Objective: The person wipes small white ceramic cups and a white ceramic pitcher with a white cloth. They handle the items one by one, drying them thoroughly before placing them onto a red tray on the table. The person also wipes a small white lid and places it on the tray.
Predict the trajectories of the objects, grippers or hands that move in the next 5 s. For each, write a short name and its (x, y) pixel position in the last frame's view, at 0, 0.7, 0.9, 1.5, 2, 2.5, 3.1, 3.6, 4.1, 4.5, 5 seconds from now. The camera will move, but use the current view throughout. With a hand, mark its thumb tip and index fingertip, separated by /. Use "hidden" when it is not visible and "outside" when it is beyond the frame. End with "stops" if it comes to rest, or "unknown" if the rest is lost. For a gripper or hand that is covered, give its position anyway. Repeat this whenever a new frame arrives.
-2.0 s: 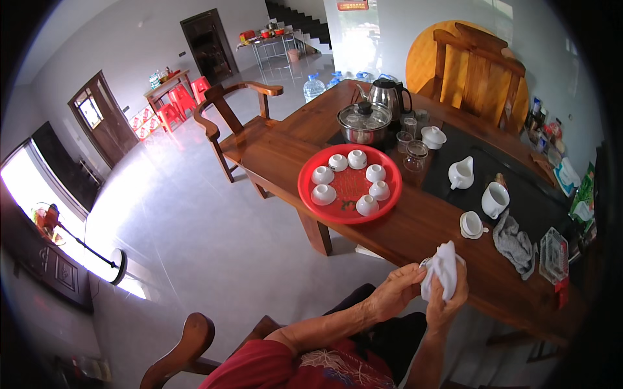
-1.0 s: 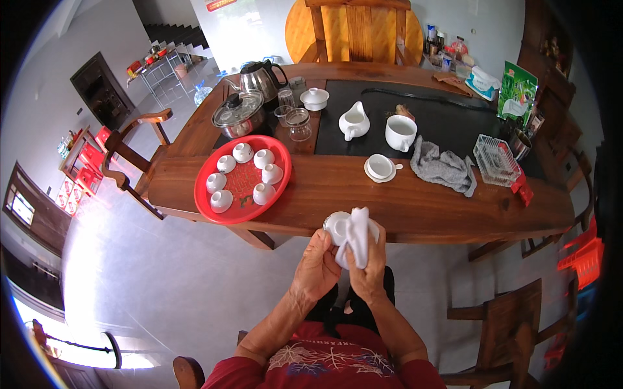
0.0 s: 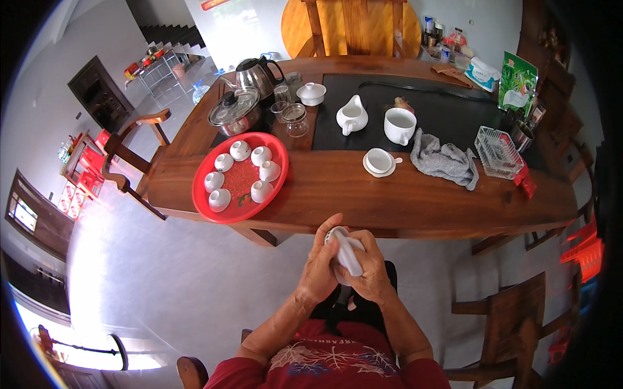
white cloth: (348, 254) (336, 261) (337, 265) (340, 265) (337, 252) (341, 246) (338, 259) (356, 260) (353, 249) (356, 259) (337, 254)
small white ceramic cup: (335, 236) (334, 245) (332, 245) (334, 248) (334, 251) (335, 259) (334, 260) (347, 251) (339, 245) (329, 238) (336, 235)
left hand: (330, 235)/(340, 222) (323, 233)/(340, 235) (318, 231)/(339, 232) (323, 238)/(338, 234) (325, 238)/(341, 233) (337, 243)/(338, 231) (330, 237)/(337, 230) (348, 260)/(341, 236) (339, 253)/(340, 230) (312, 232)/(329, 224) (326, 233)/(335, 222)
right hand: (339, 264)/(337, 246) (338, 276)/(335, 258) (331, 283)/(328, 257) (339, 282)/(335, 262) (339, 270)/(338, 254) (341, 253)/(344, 233) (340, 259)/(341, 243) (346, 251)/(344, 241) (339, 246)/(345, 228) (349, 254)/(351, 234) (334, 262)/(336, 245)

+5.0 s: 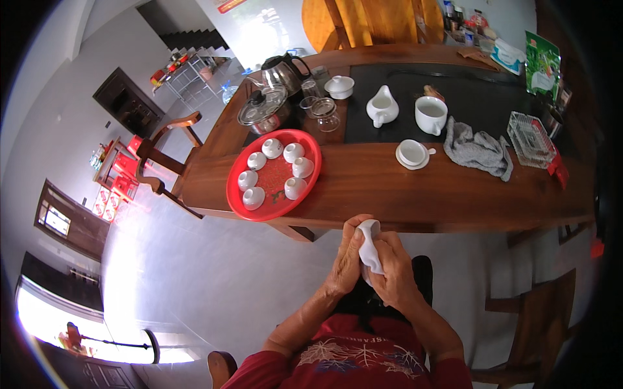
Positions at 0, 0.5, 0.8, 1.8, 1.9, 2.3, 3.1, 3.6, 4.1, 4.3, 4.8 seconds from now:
white cloth: (371, 250) (377, 274) (378, 273) (391, 268) (394, 267) (405, 266) (392, 223) (377, 250) (407, 232) (413, 224) (410, 230)
small white ceramic cup: (370, 230) (277, 186) (287, 184) (293, 184) stops
small white ceramic cup: (413, 153) (413, 153) (413, 153) (413, 153) (413, 153) (412, 153) (383, 216) (386, 227) (393, 245) (399, 239) (391, 225)
left hand: (359, 229)/(369, 217) (289, 191)/(268, 179) (294, 189)/(281, 174) (364, 173)/(355, 144) (392, 170)/(383, 139) (410, 167)/(401, 140) (388, 215)/(396, 208) (383, 230)/(387, 220) (382, 229)/(394, 226) (392, 245)/(397, 240) (382, 230)/(385, 231)
right hand: (367, 259)/(369, 241) (382, 279)/(378, 267) (382, 278)/(378, 267) (393, 272)/(392, 262) (397, 272)/(396, 262) (407, 269)/(406, 260) (386, 227)/(396, 206) (374, 260)/(374, 239) (395, 234)/(397, 219) (408, 214)/(401, 211) (403, 234)/(412, 206)

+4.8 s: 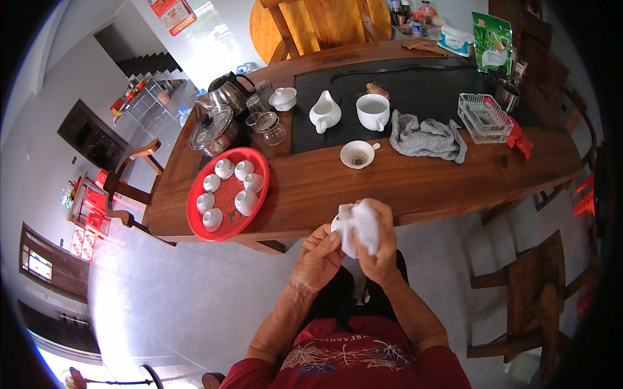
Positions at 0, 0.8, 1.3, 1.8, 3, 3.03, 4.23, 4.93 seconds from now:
white cloth: (361, 229) (359, 248) (349, 252) (371, 231) (343, 262) (345, 262) (338, 261) (351, 254)
small white ceramic cup: (340, 227) (342, 218) (346, 221) (347, 231) (342, 246) (341, 247) (332, 246) (332, 249)
left hand: (335, 233)/(338, 233) (329, 232)/(334, 226) (330, 232)/(336, 233) (329, 230)/(342, 221) (328, 237)/(347, 237) (327, 237)/(347, 237) (319, 238)/(338, 235) (324, 238)/(336, 232)
right hand: (356, 233)/(360, 205) (351, 246)/(357, 227) (342, 252)/(345, 236) (363, 235)/(359, 220) (345, 269)/(337, 254) (347, 271)/(339, 255) (340, 267)/(334, 252) (350, 264)/(348, 239)

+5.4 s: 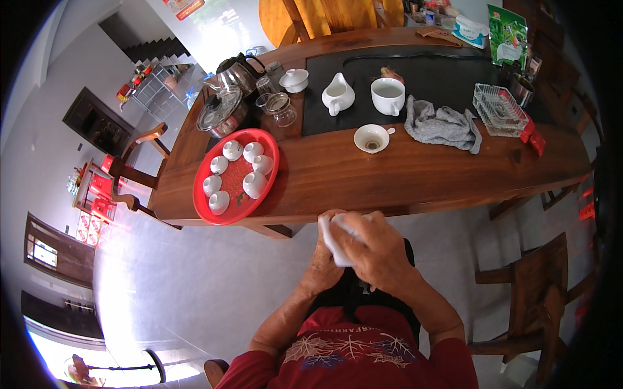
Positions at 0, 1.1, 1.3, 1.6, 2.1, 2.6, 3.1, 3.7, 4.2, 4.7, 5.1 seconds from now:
white cloth: (336, 239) (347, 249) (359, 251) (369, 250) (374, 247) (379, 244) (394, 242) (372, 208) (374, 219) (382, 232) (376, 244)
small white ceramic cup: (337, 229) (347, 228) (318, 228) (230, 204) (240, 200) stops
white ceramic tea strainer: (372, 138) (372, 138) (372, 138) (372, 138) (372, 138) (372, 138) (367, 138) (356, 208) (352, 220) (355, 211) (339, 224)
left hand: (355, 242)/(344, 216) (332, 227)/(345, 214) (310, 226)/(313, 208) (246, 208)/(231, 193) (249, 205)/(242, 187) (298, 180)/(280, 144) (378, 152)/(358, 124) (362, 218)/(362, 185) (357, 225)/(359, 200) (340, 218)/(352, 196) (317, 211)/(347, 202)
right hand: (347, 248)/(334, 227) (350, 260)/(345, 241) (357, 261)/(352, 243) (367, 263)/(362, 243) (371, 261)/(367, 242) (374, 259)/(373, 239) (388, 253)/(391, 235) (367, 217)/(368, 197) (372, 227)/(372, 206) (367, 228)/(368, 218) (366, 254)/(362, 231)

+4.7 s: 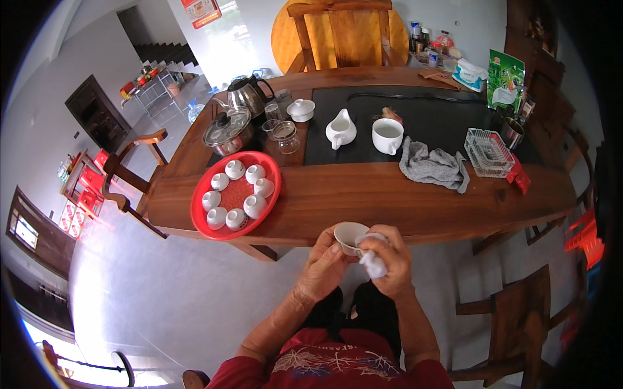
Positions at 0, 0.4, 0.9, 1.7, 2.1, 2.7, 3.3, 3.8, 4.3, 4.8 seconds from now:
white cloth: (373, 258) (367, 268) (348, 279) (357, 261) (332, 284) (343, 281) (373, 269) (362, 237) (373, 250) (379, 245)
white ceramic tea strainer: (350, 237) (334, 249) (341, 253) (337, 254) (334, 250) (340, 251) (333, 249) (339, 262) (346, 251) (349, 264)
left hand: (336, 243)/(347, 225) (314, 235)/(341, 229) (327, 245)/(347, 243) (322, 241)/(345, 240) (314, 241)/(337, 240) (332, 252)/(343, 244) (320, 246)/(330, 237) (336, 253)/(349, 249) (341, 250)/(341, 234) (334, 253)/(355, 243)
right hand: (359, 254)/(362, 245) (357, 277)/(356, 255) (353, 289)/(341, 270) (353, 280)/(350, 249) (343, 299)/(329, 275) (343, 291)/(333, 268) (358, 282)/(360, 257) (354, 244)/(353, 232) (360, 255)/(363, 242) (368, 253)/(367, 238)

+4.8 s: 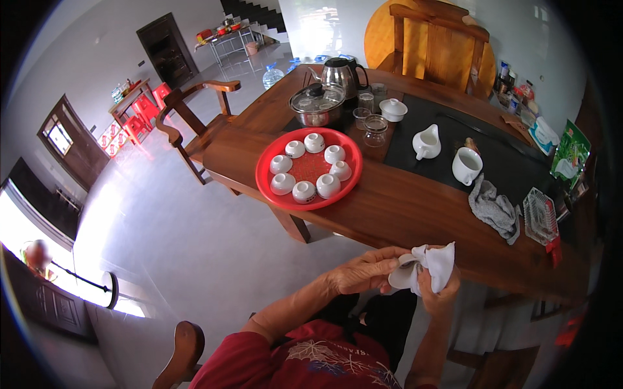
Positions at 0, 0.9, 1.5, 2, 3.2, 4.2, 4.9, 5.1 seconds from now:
white cloth: (435, 265) (425, 253) (437, 252) (450, 247) (443, 243) (457, 252) (477, 206) (506, 196)
white ceramic tea strainer: (405, 273) (397, 250) (328, 142) (333, 152) (335, 151) (335, 151) (335, 151) hidden
white ceramic pitcher: (426, 143) (426, 143) (426, 143) (426, 143) (424, 143) (431, 236) (440, 221) (471, 212)
left hand: (396, 259)/(413, 255) (390, 259)/(393, 233) (328, 150)/(326, 132) (331, 161)/(335, 144) (414, 144)/(412, 157) (428, 246)/(426, 222) (447, 218)/(452, 225) (477, 199)/(483, 209)
right hand: (423, 269)/(428, 255) (407, 260)/(413, 247) (426, 256)/(431, 242) (438, 251)/(447, 237) (432, 245)/(444, 232) (444, 247)/(454, 234) (474, 201)/(472, 189) (497, 200)/(513, 181)

